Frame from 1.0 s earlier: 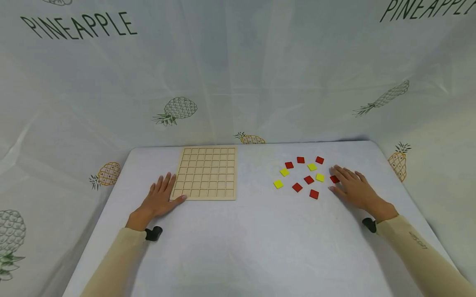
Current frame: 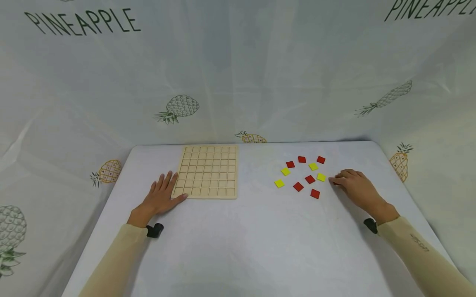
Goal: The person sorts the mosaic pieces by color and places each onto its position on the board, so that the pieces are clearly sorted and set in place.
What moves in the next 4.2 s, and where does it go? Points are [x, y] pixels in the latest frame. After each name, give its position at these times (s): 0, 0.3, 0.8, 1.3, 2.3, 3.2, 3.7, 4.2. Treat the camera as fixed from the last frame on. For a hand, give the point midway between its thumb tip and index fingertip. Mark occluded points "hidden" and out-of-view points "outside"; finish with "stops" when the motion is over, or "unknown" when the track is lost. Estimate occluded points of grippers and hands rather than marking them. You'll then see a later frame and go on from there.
red square tile: [335, 181] [336, 182] [336, 180] [313, 171] [243, 171] [197, 169] [187, 166] [182, 168]
right hand: [340, 186] [341, 187] [342, 183] [319, 174] [245, 173] [195, 171] [183, 168] [180, 169]

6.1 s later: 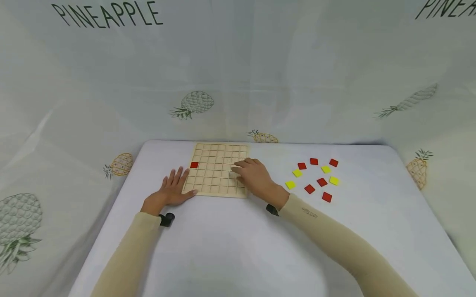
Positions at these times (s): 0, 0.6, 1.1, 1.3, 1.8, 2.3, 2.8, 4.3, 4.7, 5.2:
red square tile: [326, 197] [326, 197] [326, 197] [326, 197] [327, 199] [326, 200] [325, 200] [270, 178] [245, 174] [221, 170]
right hand: [235, 175] [285, 186] [318, 196] [327, 199] [331, 203] [329, 203] [330, 205] [271, 180] [246, 176] [218, 171]

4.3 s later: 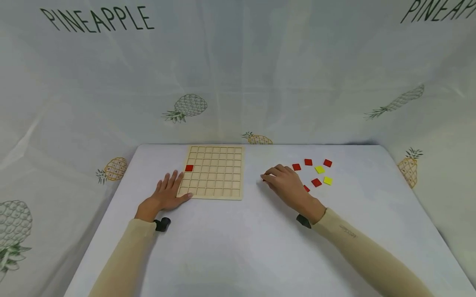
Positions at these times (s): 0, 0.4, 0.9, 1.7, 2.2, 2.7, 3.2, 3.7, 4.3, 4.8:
red square tile: [264, 179] [240, 176] [215, 172] [197, 167] stops
right hand: [266, 182] [241, 178] [213, 173] [194, 168] [194, 168] [194, 170] [198, 170] [221, 172] [266, 182] [295, 189]

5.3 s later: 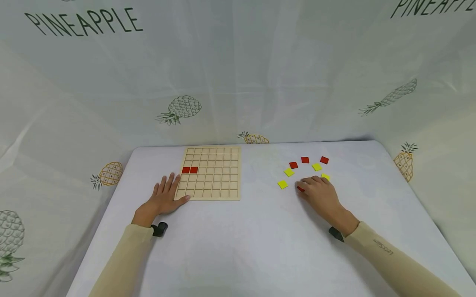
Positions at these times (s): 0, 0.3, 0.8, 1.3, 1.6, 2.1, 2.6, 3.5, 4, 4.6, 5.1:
red square tile: [301, 189] [301, 189] [299, 190] [298, 190] [297, 189] [284, 183] [262, 178] [224, 171] [207, 170] [202, 169] [199, 170]
right hand: [302, 192] [303, 192] [303, 193] [302, 193] [300, 192] [288, 188] [264, 182] [223, 173] [206, 172] [200, 171] [197, 172]

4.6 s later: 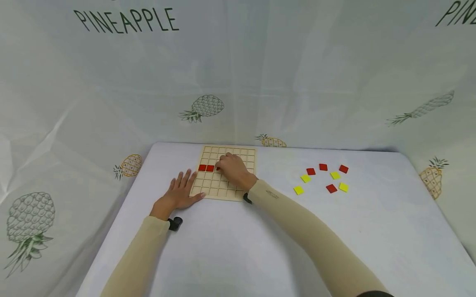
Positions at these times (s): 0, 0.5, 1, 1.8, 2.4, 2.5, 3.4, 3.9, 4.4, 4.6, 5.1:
right hand: [217, 170] [214, 170] [219, 172] [223, 173] [258, 180] [267, 181] [328, 190] [334, 192] stops

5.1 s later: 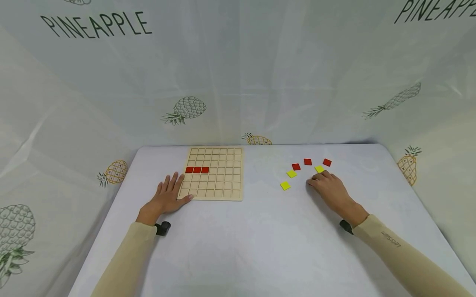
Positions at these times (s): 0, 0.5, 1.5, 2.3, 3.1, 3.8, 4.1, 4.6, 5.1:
red square tile: [312, 181] [311, 177] [262, 171] [220, 171] [212, 170] stops
right hand: [316, 187] [311, 185] [263, 180] [220, 174] [210, 173] [209, 171] [209, 172] [221, 175] [260, 169]

